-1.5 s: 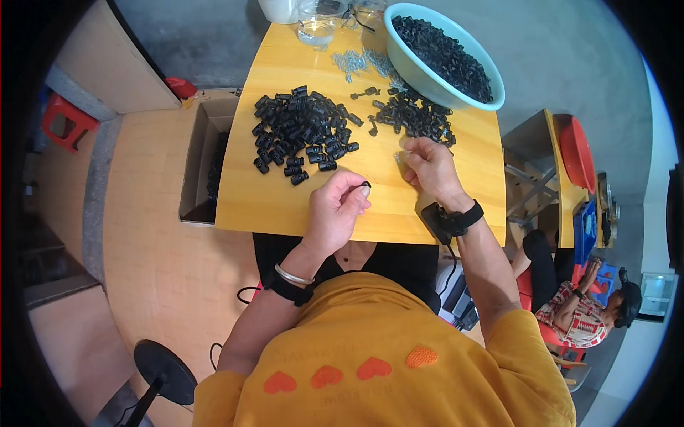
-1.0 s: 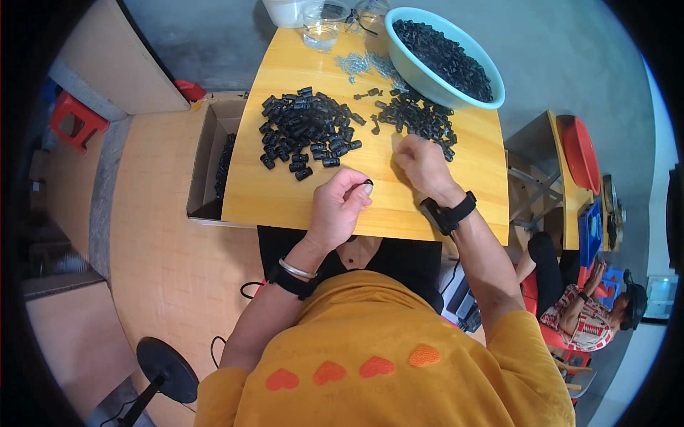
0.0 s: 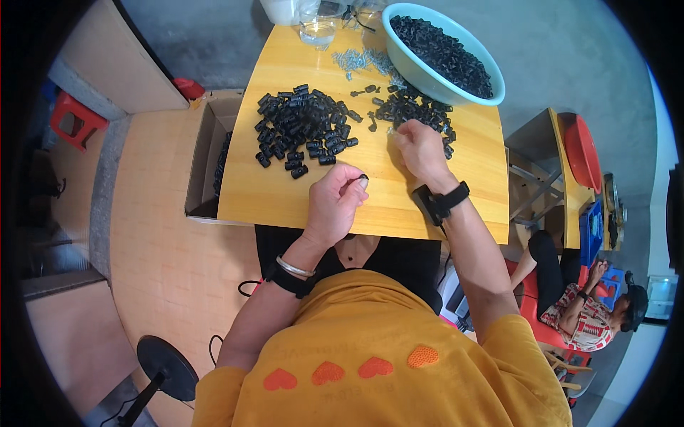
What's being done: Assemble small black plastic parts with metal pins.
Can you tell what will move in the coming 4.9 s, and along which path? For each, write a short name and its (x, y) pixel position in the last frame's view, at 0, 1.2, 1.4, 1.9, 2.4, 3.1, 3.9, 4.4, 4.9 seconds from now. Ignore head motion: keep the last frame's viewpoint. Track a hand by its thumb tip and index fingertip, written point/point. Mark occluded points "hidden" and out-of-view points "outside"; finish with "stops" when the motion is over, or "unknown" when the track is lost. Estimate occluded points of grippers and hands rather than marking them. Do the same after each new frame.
black cylindrical plastic housing: (363, 178) (362, 175) (357, 169) (367, 176) (369, 195) (368, 201) (356, 181) (354, 180) (366, 187)
small metal spring pin: hidden hidden hidden (378, 176) (375, 193) hidden hidden hidden hidden
small black plastic plunger: (372, 127) (372, 127) (372, 127) (372, 127) (372, 127) (372, 127) (373, 127) (373, 120) (373, 185)
left hand: (363, 182)/(364, 179) (360, 181)/(361, 180) (355, 170)/(358, 169) (362, 179)/(366, 173) (367, 198)/(371, 196) (367, 203)/(369, 199) (352, 184)/(356, 182) (350, 181)/(357, 180) (360, 188)/(366, 184)
right hand: (398, 136)/(400, 135) (408, 145)/(406, 146) (404, 144)/(404, 146) (397, 176)/(393, 175) (384, 195)/(384, 197) (375, 196)/(376, 205) (385, 131)/(383, 128) (376, 136)/(377, 139) (379, 175)/(373, 179)

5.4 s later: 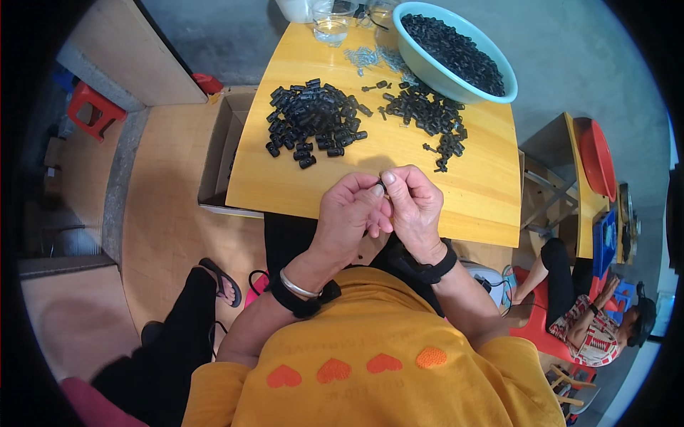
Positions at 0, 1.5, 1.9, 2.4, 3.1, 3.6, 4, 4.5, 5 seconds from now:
black cylindrical plastic housing: (381, 186) (376, 195) (379, 195) (376, 200) (371, 187) hidden hidden hidden hidden
small black plastic plunger: (382, 180) (380, 185) (382, 185) (379, 195) (374, 180) hidden hidden hidden hidden
black cylindrical plastic housing: hidden hidden hidden hidden hidden hidden hidden (375, 160) (364, 175)
left hand: (379, 186)/(384, 187) (370, 188)/(376, 196) (369, 188)/(376, 200) (367, 191)/(376, 202) (366, 182)/(370, 188) (316, 107)/(309, 105) (327, 119)/(322, 116) (371, 164)/(377, 158) (360, 175)/(363, 173)
right hand: (388, 178)/(383, 185) (373, 207)/(382, 182) (376, 204)/(385, 181) (374, 208)/(380, 191) (370, 202)/(378, 181) (419, 125)/(418, 122) (403, 115)/(403, 113) (383, 167)/(380, 162) (410, 135)/(408, 131)

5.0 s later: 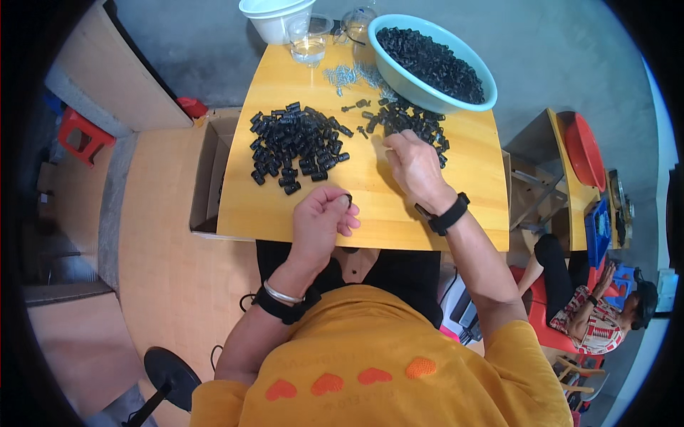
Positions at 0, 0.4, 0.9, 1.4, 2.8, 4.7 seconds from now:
left hand: (344, 198)/(347, 196) (346, 206)/(351, 199) (351, 208)/(359, 200) (354, 210)/(362, 200) (352, 214)/(356, 202) (337, 199)/(342, 194)
right hand: (391, 154)/(389, 150) (387, 145)/(390, 145) (387, 139)/(390, 140) (376, 186)/(370, 188) (366, 222)/(362, 211) (387, 113)/(383, 113)

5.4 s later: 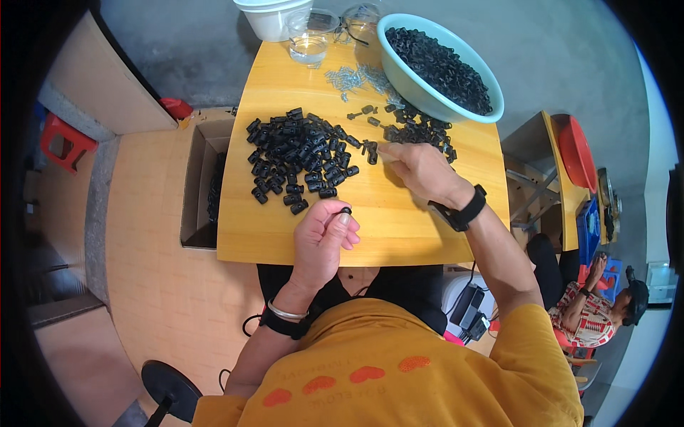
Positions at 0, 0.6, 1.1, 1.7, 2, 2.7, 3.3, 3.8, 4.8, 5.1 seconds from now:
black cylindrical plastic housing: (345, 211) (345, 212) (344, 212) (347, 211) (345, 208) (362, 229) (376, 235) (375, 239) (370, 246) (370, 246)
small black plastic plunger: hidden hidden hidden hidden (368, 192) (370, 230) (386, 231) (379, 231) (373, 235) (370, 235)
right hand: (401, 165)/(388, 152) (403, 153)/(393, 140) (413, 164)/(405, 149) (398, 141)/(402, 143) (376, 198)/(380, 197) (379, 234)/(377, 226) (393, 236)/(390, 231) (387, 235)/(383, 231) (372, 257)/(375, 234) (366, 254)/(375, 233)

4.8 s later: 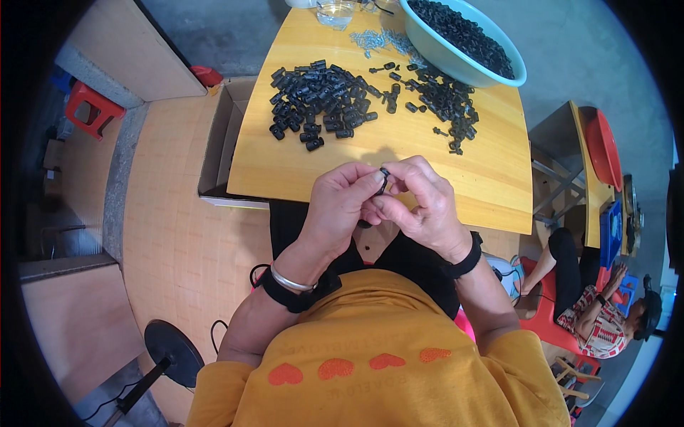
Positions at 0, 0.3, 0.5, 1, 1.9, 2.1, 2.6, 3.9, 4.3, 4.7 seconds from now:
small black plastic plunger: (385, 172) (383, 174) (383, 176) (382, 181) (387, 175) (387, 176) (385, 182) (389, 178) stops
left hand: (378, 174)/(384, 181) (376, 174)/(382, 183) (376, 176)/(380, 188) (377, 178)/(380, 191) (372, 173)/(384, 186) (372, 177)/(383, 190) (373, 181)/(380, 194) (378, 177)/(387, 186) (383, 184)/(391, 191) (378, 180)/(386, 186)
right hand: (383, 196)/(387, 169) (378, 196)/(388, 172) (379, 196)/(387, 176) (379, 200)/(387, 180) (382, 195)/(393, 173) (382, 196)/(394, 174) (384, 201)/(393, 181) (397, 180)/(392, 177) (397, 177)/(393, 182) (399, 180)/(393, 175)

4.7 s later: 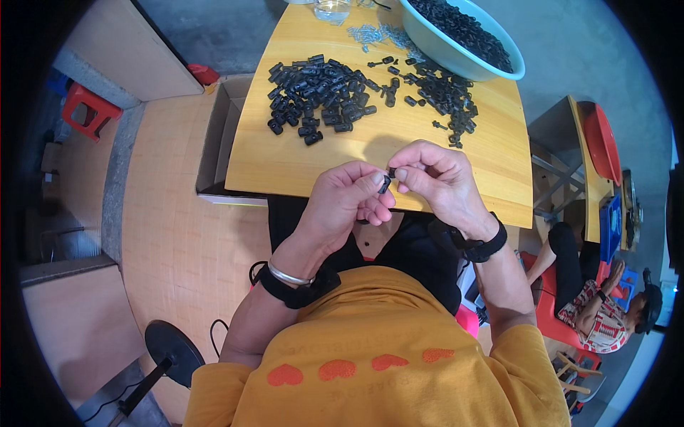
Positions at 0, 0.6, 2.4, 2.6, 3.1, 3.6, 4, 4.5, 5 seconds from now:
right hand: (400, 173)/(393, 168) (397, 172)/(387, 163) (387, 188)/(389, 171) (375, 198)/(387, 170) (375, 197)/(387, 174) (381, 189)/(392, 167) stops

